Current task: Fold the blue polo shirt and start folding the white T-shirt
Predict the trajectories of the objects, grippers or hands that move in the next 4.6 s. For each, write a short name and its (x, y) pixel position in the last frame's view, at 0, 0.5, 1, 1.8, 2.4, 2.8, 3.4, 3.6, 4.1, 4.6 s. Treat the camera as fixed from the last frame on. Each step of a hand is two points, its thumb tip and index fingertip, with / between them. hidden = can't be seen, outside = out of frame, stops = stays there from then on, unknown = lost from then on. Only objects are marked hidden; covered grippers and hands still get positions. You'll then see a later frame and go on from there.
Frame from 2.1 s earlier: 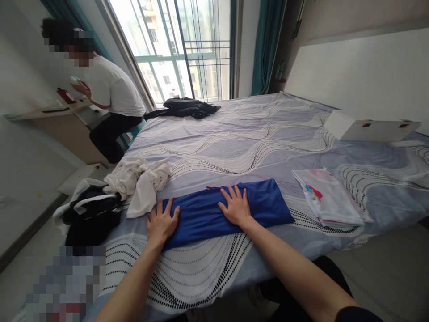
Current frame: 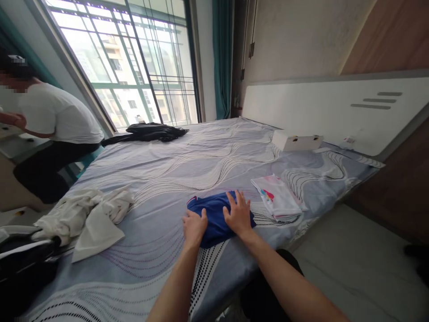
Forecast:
blue polo shirt: (217, 217) (192, 248) (190, 250) (190, 250) (190, 250) (195, 247) (196, 250) (193, 250) (189, 252) (221, 238)
left hand: (203, 211)/(189, 212) (162, 242)/(150, 234) (179, 237)/(174, 225) (199, 242)/(196, 225) (161, 260)/(152, 249) (172, 248)/(168, 245) (170, 250)/(166, 239) (167, 245)/(165, 236) (166, 242)/(164, 238) (199, 214)/(196, 209)
right hand: (228, 209)/(230, 194) (190, 246)/(193, 220) (183, 238)/(186, 220) (203, 232)/(204, 218) (212, 227)/(219, 220) (213, 227)/(219, 227) (213, 230)/(214, 226) (210, 235)/(210, 230) (208, 235)/(209, 230) (242, 232)/(241, 229)

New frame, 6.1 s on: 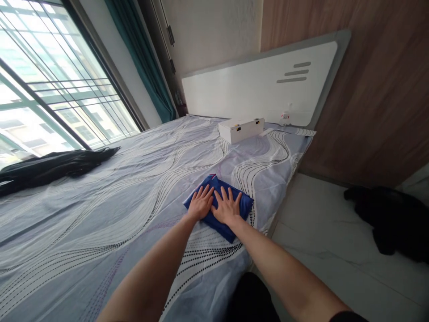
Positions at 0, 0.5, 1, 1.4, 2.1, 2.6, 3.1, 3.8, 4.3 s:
left hand: (211, 196)/(213, 186) (181, 246)/(181, 229) outside outside outside outside outside outside outside
right hand: (211, 204)/(215, 189) (221, 210)/(226, 197) outside outside (185, 255)/(189, 234) outside/(73, 315) outside (174, 303)/(171, 299) outside

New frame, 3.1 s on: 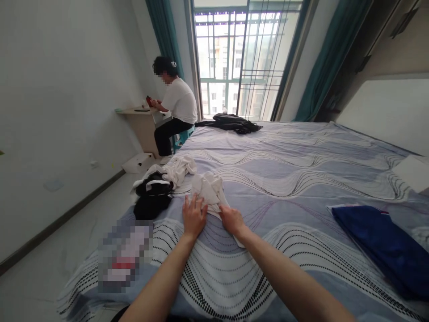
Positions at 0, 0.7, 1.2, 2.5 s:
white T-shirt with small chest logo: (212, 197) (261, 242) (275, 246) (285, 280)
left hand: (206, 208)/(206, 202) (237, 258)/(239, 268) (252, 271)/(260, 257) (268, 241)/(271, 246)
right hand: (222, 214)/(221, 212) (317, 262)/(306, 255) (271, 283)/(267, 279) (360, 301)/(370, 297)

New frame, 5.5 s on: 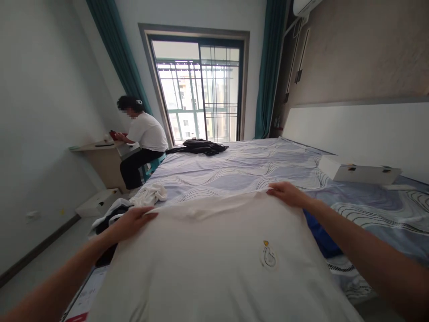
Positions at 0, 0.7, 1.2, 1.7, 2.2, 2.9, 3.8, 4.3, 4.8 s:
white T-shirt with small chest logo: (218, 273) (218, 244) (222, 250) (222, 250) (222, 250) (222, 259) (221, 240) (220, 228) (223, 218)
right hand: (268, 193)/(278, 201) (238, 184)/(242, 187) (228, 199)/(232, 192) (231, 222)/(234, 211) (262, 246)/(263, 233) (292, 253)/(291, 255) (225, 210)/(227, 201) (234, 189)/(235, 185) (240, 175)/(244, 177)

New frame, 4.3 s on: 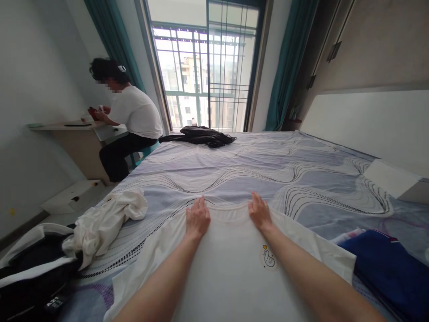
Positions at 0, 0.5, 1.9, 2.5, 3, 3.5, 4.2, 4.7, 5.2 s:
white T-shirt with small chest logo: (228, 277) (232, 254) (234, 307) (234, 307) (234, 307) (234, 307) (235, 295) (241, 296) (241, 296)
left hand: (206, 210)/(204, 200) (197, 186)/(193, 187) outside/(143, 314) outside outside (217, 288)/(214, 262) stops
right hand: (250, 205)/(250, 196) (259, 182)/(264, 184) outside/(348, 298) outside outside/(242, 318) (283, 244)/(286, 229) (312, 199)/(316, 201) (264, 217)/(262, 206) (231, 247)/(237, 228)

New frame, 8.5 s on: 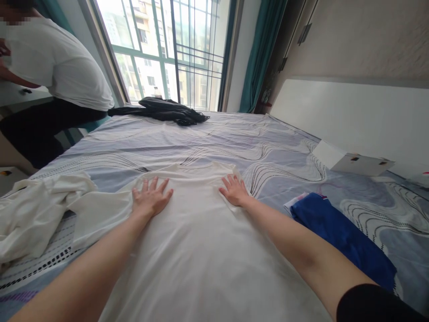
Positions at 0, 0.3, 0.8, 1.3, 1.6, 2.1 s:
white T-shirt with small chest logo: (198, 243) (194, 253) (194, 253) (194, 253) (194, 253) (191, 261)
right hand: (217, 186)/(220, 176) (220, 178)/(226, 171) (217, 188)/(221, 179) (219, 227)/(222, 209) stops

